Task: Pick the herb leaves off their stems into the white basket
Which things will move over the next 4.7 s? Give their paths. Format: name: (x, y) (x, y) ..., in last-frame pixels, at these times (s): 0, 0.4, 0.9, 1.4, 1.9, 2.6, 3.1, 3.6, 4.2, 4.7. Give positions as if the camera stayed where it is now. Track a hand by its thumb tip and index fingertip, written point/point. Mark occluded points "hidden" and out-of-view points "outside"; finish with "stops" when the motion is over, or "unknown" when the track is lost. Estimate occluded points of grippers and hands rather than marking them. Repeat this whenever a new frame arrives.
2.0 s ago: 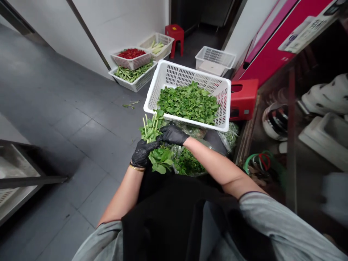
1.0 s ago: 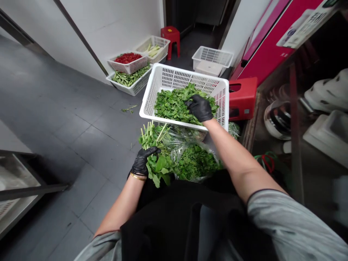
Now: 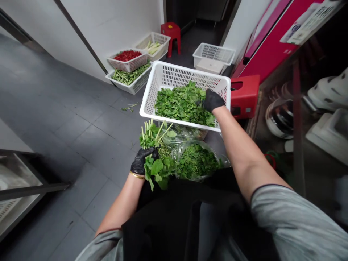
bunch of leafy herb stems: (154, 153) (154, 152) (155, 150) (156, 151) (156, 154) (154, 156) (157, 154) (157, 153) (146, 150) (145, 153)

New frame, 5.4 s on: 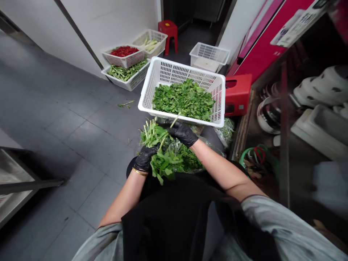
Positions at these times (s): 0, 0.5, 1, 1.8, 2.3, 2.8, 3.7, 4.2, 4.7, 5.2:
bunch of leafy herb stems: (158, 150) (153, 147) (150, 153) (155, 148) (154, 152) (155, 150) (159, 152) (162, 154) (164, 151) (159, 152)
left hand: (162, 146)/(159, 138) (154, 144)/(151, 138) (154, 149)/(154, 143) (159, 149)/(152, 140) (156, 147)/(156, 147) (160, 147)/(158, 140) (164, 148)/(165, 142) (167, 153)/(167, 145) (169, 145)/(167, 142) (164, 147)/(166, 143)
right hand: (164, 130)/(162, 128) (168, 125)/(169, 124) (164, 140)/(164, 141) (163, 140)/(164, 143) (160, 136)/(167, 142) (160, 144)/(164, 142) (162, 148)/(161, 144) (164, 145)/(165, 143) (166, 155)/(166, 154) (162, 152)/(160, 146)

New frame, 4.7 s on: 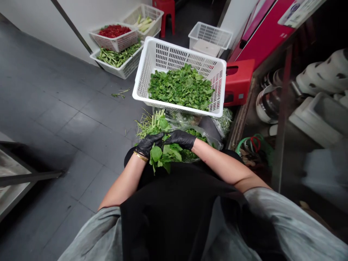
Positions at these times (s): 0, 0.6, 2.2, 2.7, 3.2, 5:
bunch of leafy herb stems: (160, 141) (156, 143) (143, 137) (168, 149) (157, 146) (155, 140)
left hand: (165, 135)/(164, 133) (161, 137)/(163, 133) (150, 134)/(149, 133) (171, 145)/(171, 141) (157, 138)/(158, 139) unknown
right hand: (162, 145)/(162, 144) (159, 143)/(156, 137) (180, 94)/(179, 99) (175, 134)/(180, 137) (173, 118)/(174, 118) (164, 130)/(168, 130)

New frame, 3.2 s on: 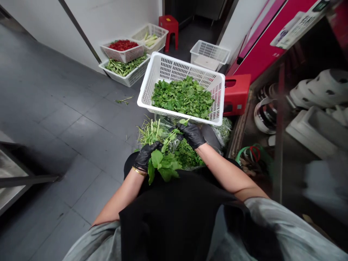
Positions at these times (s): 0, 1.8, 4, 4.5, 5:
bunch of leafy herb stems: (160, 152) (158, 146) (126, 130) (121, 137) (157, 151)
right hand: (176, 125)/(177, 125) (167, 136)/(170, 137) unknown

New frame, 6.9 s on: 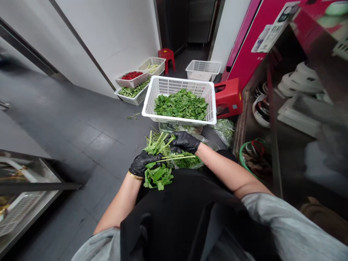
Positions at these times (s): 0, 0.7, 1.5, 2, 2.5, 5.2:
bunch of leafy herb stems: (157, 159) (153, 149) (158, 143) (152, 147) (158, 148) (145, 146)
left hand: (161, 157)/(164, 148) (156, 142)/(155, 141) (161, 140)/(160, 135) (157, 141)/(155, 141) (162, 145)/(162, 141) (148, 141)/(147, 141)
right hand: (168, 144)/(169, 142) (171, 136)/(171, 137) (163, 127)/(163, 132) (173, 132)/(176, 133) (159, 148)/(159, 147) (159, 121)/(162, 126)

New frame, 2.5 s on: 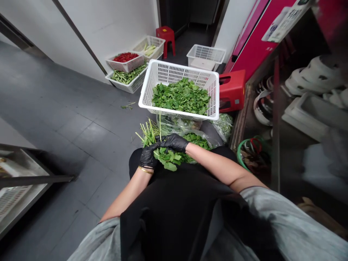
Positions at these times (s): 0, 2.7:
bunch of leafy herb stems: (158, 146) (143, 144)
left hand: (162, 142)/(161, 138) (146, 138)/(145, 138)
right hand: (159, 146)/(158, 144) (159, 115)/(161, 121)

